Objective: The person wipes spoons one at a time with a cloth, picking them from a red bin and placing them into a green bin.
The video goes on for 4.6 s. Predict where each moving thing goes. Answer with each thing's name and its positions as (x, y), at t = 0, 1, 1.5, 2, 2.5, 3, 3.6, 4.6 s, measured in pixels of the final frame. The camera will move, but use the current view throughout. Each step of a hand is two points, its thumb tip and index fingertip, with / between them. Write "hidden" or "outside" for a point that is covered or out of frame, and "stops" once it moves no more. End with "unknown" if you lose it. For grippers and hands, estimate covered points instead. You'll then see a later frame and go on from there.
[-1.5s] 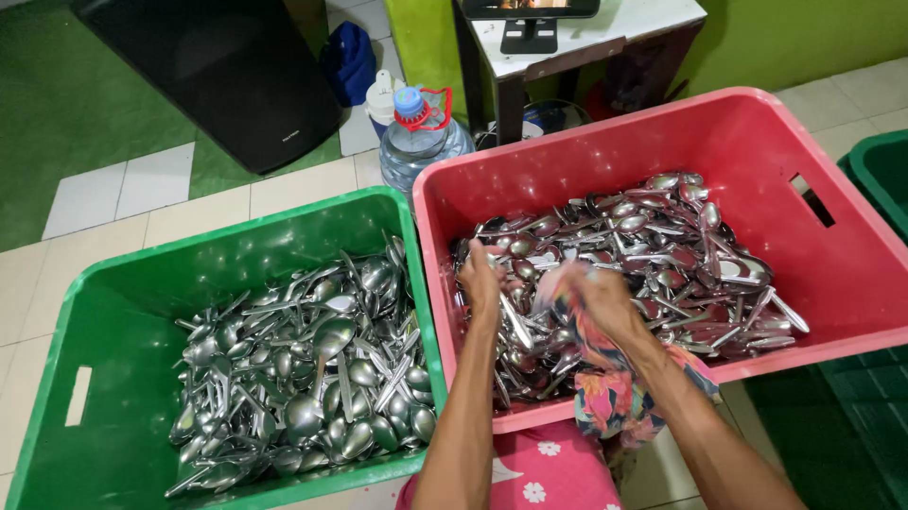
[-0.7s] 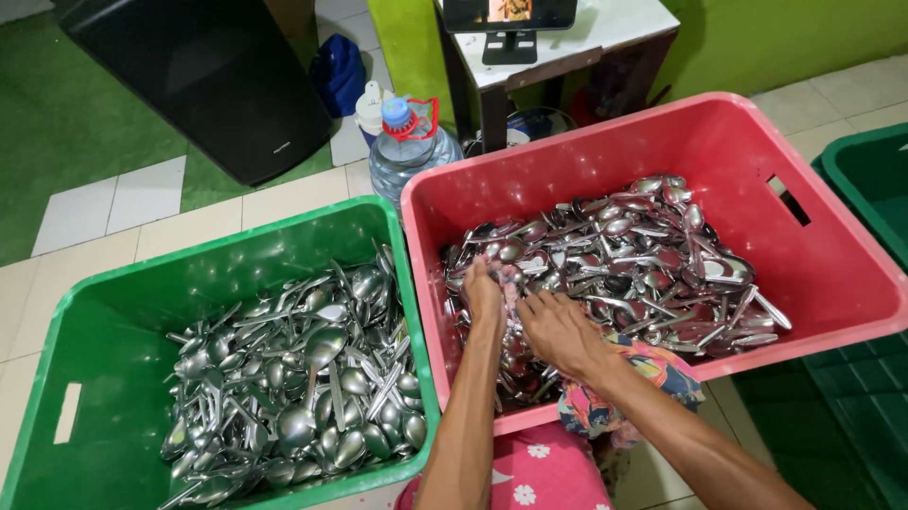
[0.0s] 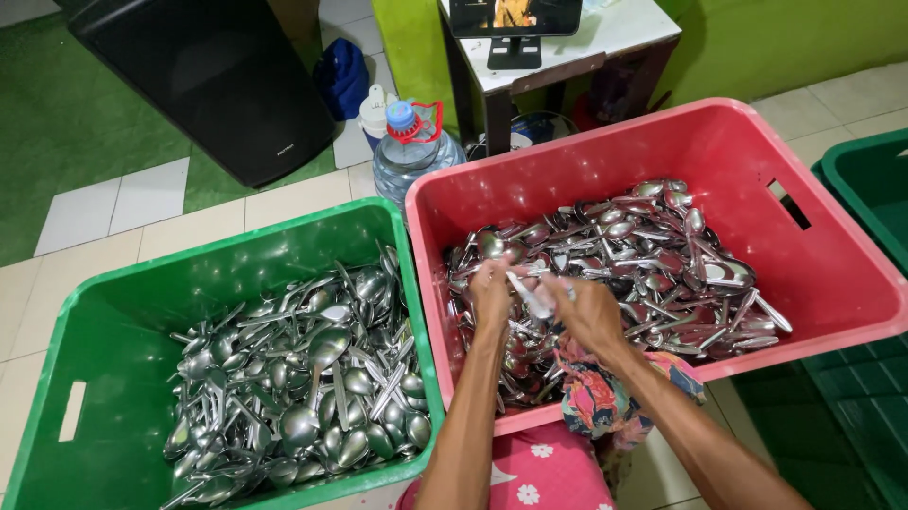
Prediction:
floral cloth: (604, 377) (597, 358) (604, 350) (596, 348) (598, 342) (597, 350) (597, 316) (593, 359)
bunch of metal spoons: (525, 293) (574, 299) (559, 285) (558, 282) (569, 276) (564, 299) (586, 285) (533, 271)
left hand: (503, 259)/(513, 256) (576, 294)/(571, 291) (551, 300)/(547, 307) (556, 296)/(547, 301) (553, 298)/(557, 289) (560, 302)/(567, 301) (614, 325)/(559, 302) (531, 243)/(548, 245)
right hand: (548, 279)/(548, 299) (619, 271)/(609, 274) (632, 245)/(620, 245) (601, 255)/(591, 246) (634, 240)/(594, 239) (607, 243)/(590, 255) (601, 247)/(602, 247) (537, 292)/(530, 284)

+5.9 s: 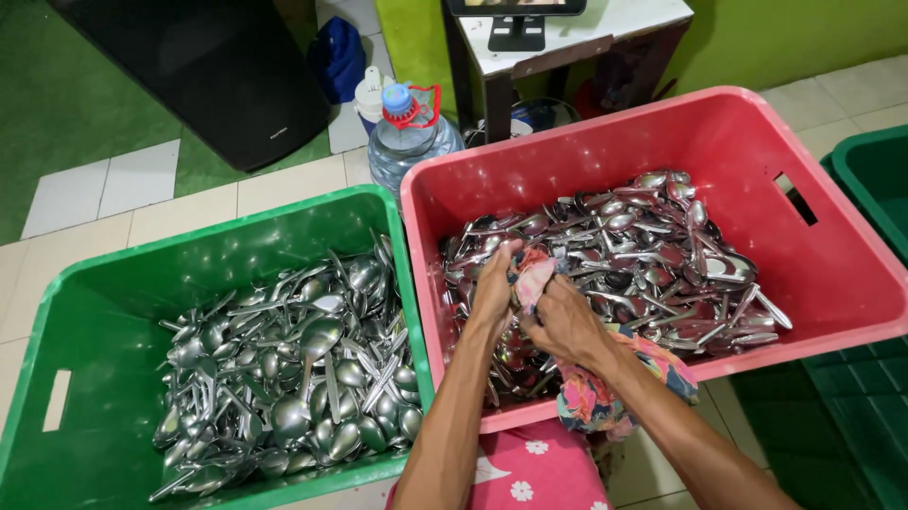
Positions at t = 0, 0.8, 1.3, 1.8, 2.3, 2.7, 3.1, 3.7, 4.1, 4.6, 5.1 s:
floral cloth: (593, 371) (599, 374) (596, 364) (596, 371) (592, 372) (598, 366) (597, 362) (590, 361) (591, 347) (594, 346) (594, 377)
bunch of metal spoons: (514, 275) (505, 283) (477, 266) (472, 264) (479, 255) (507, 259) (386, 271) hidden hidden hidden hidden
bunch of metal spoons: hidden hidden hidden hidden hidden hidden hidden hidden hidden (514, 266) (522, 289)
left hand: (504, 245)/(525, 242) (478, 246)/(490, 245) (487, 256)/(489, 253) (477, 251)/(481, 257) (510, 252)/(530, 252) (507, 259)/(524, 261) (396, 301)/(385, 268) (498, 291)/(490, 289) (533, 296)/(525, 291) (531, 281)/(522, 284) (516, 289)/(523, 301)
right hand: (525, 315)/(523, 294) (519, 314)/(539, 313) (594, 254)/(586, 269) (524, 303)/(532, 292) (530, 301)/(526, 270) (559, 278)/(568, 235) (592, 247)/(591, 232) (606, 248)/(597, 250) (593, 245)/(588, 233) (585, 244)/(582, 246) (548, 283)/(544, 271)

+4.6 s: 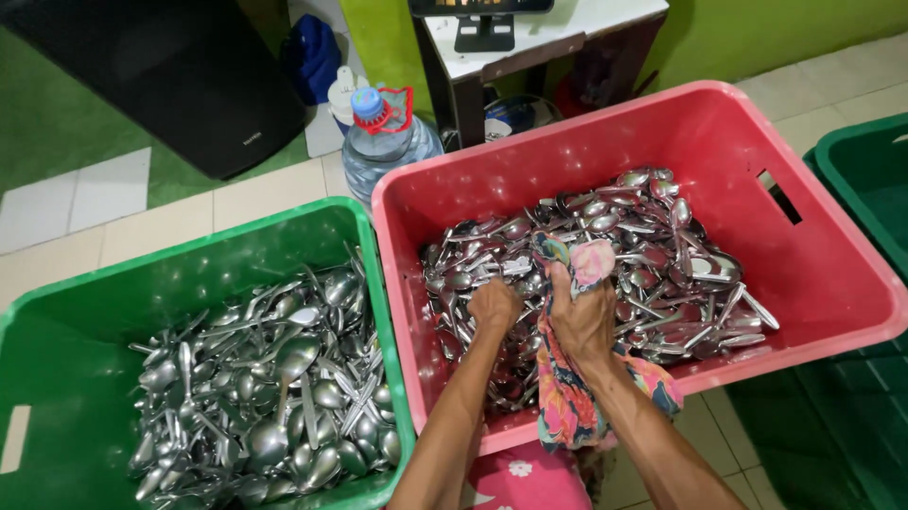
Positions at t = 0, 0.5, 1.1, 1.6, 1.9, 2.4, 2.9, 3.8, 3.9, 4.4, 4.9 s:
floral cloth: (570, 371) (571, 403) (568, 378) (573, 402) (574, 396) (563, 358) (559, 370) (566, 385) (560, 391) (552, 386) (550, 395)
bunch of metal spoons: (494, 280) (498, 310) (502, 324) (508, 314) (507, 310) (525, 293) (529, 309) (514, 308) (508, 305) (483, 294) (464, 295)
left hand: (511, 295)/(503, 298) (491, 311)/(499, 321) (483, 320)/(499, 334) (496, 322)/(496, 329) (500, 324)/(500, 327) (503, 318)/(510, 330) (524, 316)/(530, 324) (513, 315)/(525, 314) (499, 287)/(486, 265) (474, 271)/(492, 260) (445, 261)/(472, 280)
right hand: (558, 265)/(556, 266) (522, 305)/(518, 292) (563, 265)/(571, 262) (533, 308)/(526, 285) (524, 311)/(520, 286) (592, 247)/(570, 239) (539, 271)/(527, 274) (536, 273)/(529, 283) (510, 299)/(503, 296) (491, 320)/(499, 326) (490, 345)/(482, 336)

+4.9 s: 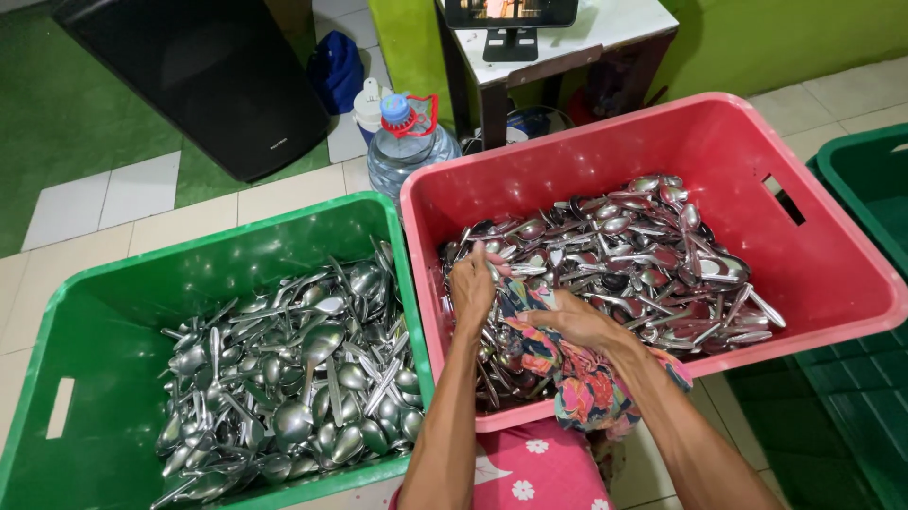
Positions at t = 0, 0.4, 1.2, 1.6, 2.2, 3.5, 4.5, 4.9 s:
floral cloth: (579, 368) (590, 354) (583, 357) (586, 347) (586, 362) (585, 355) (583, 345) (586, 308)
bunch of metal spoons: (497, 275) (513, 271) (541, 276) (558, 297) (567, 239) (490, 273) (561, 291) (582, 305)
left hand: (481, 242)/(504, 261) (470, 246)/(491, 260) (534, 282)/(533, 286) (551, 300)/(553, 309) (533, 280)/(528, 285) (474, 267)/(480, 281) (561, 303)/(544, 307) (608, 366)/(601, 382)
right hand: (522, 320)/(513, 314) (567, 270)/(566, 262) (550, 269)/(552, 268) (606, 248)/(606, 269) (543, 275)/(545, 293) (558, 274)/(572, 292) (591, 248)/(582, 256) (616, 254)/(616, 270)

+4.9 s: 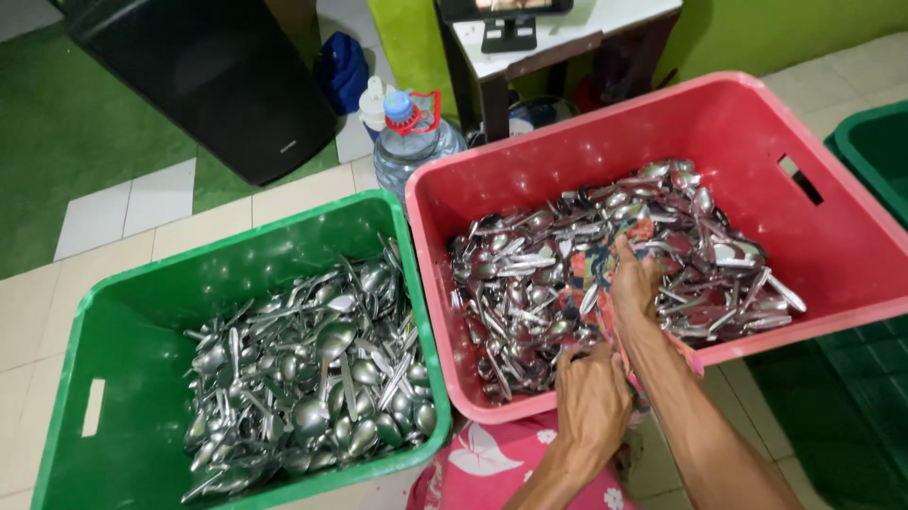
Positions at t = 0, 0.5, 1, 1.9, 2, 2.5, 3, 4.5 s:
floral cloth: (596, 297) (588, 359) (593, 368) (599, 360) (597, 351) (599, 369) (598, 365) (599, 355)
bunch of metal spoons: (592, 295) (549, 278) (499, 258) (542, 301) (541, 298) (537, 293) (545, 279) hidden
left hand: (616, 354)/(609, 370) (533, 242)/(533, 234) (479, 223)/(504, 221) (525, 247)/(554, 236) (520, 247)/(551, 239) (522, 253)/(559, 267) (544, 293)/(549, 292) (518, 305)/(516, 298)
right hand: (625, 242)/(625, 258) (540, 283)/(537, 290) (529, 306)/(538, 318) (567, 264)/(571, 284) (583, 250)/(579, 245) (549, 275)/(551, 259) (560, 262)/(568, 253) (591, 254)/(597, 249)

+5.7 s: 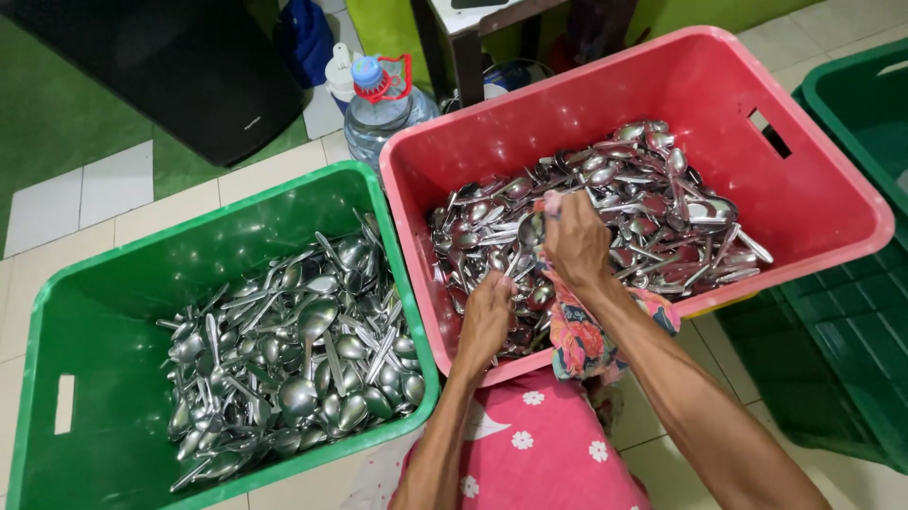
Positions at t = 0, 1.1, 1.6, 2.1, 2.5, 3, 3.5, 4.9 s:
floral cloth: (582, 323) (580, 326) (581, 324) (571, 309) (571, 327) (561, 268) (556, 329) (578, 337)
bunch of metal spoons: (522, 246) (520, 265) (502, 263) (493, 261) (533, 234) (572, 207) (505, 239) (509, 246)
left hand: (502, 278)/(507, 297) (511, 282)/(512, 284) (497, 277)/(498, 279) (496, 275)/(498, 275) (532, 279)/(528, 255) (590, 322)/(581, 314) (499, 217)/(508, 213) (501, 254)/(512, 279)
right hand: (553, 213)/(559, 213) (546, 228)/(547, 223) (554, 214)/(558, 206) (570, 206)/(563, 196) (538, 227)/(529, 224) (573, 220)/(567, 235) (511, 246)/(499, 261) (522, 234)/(522, 229)

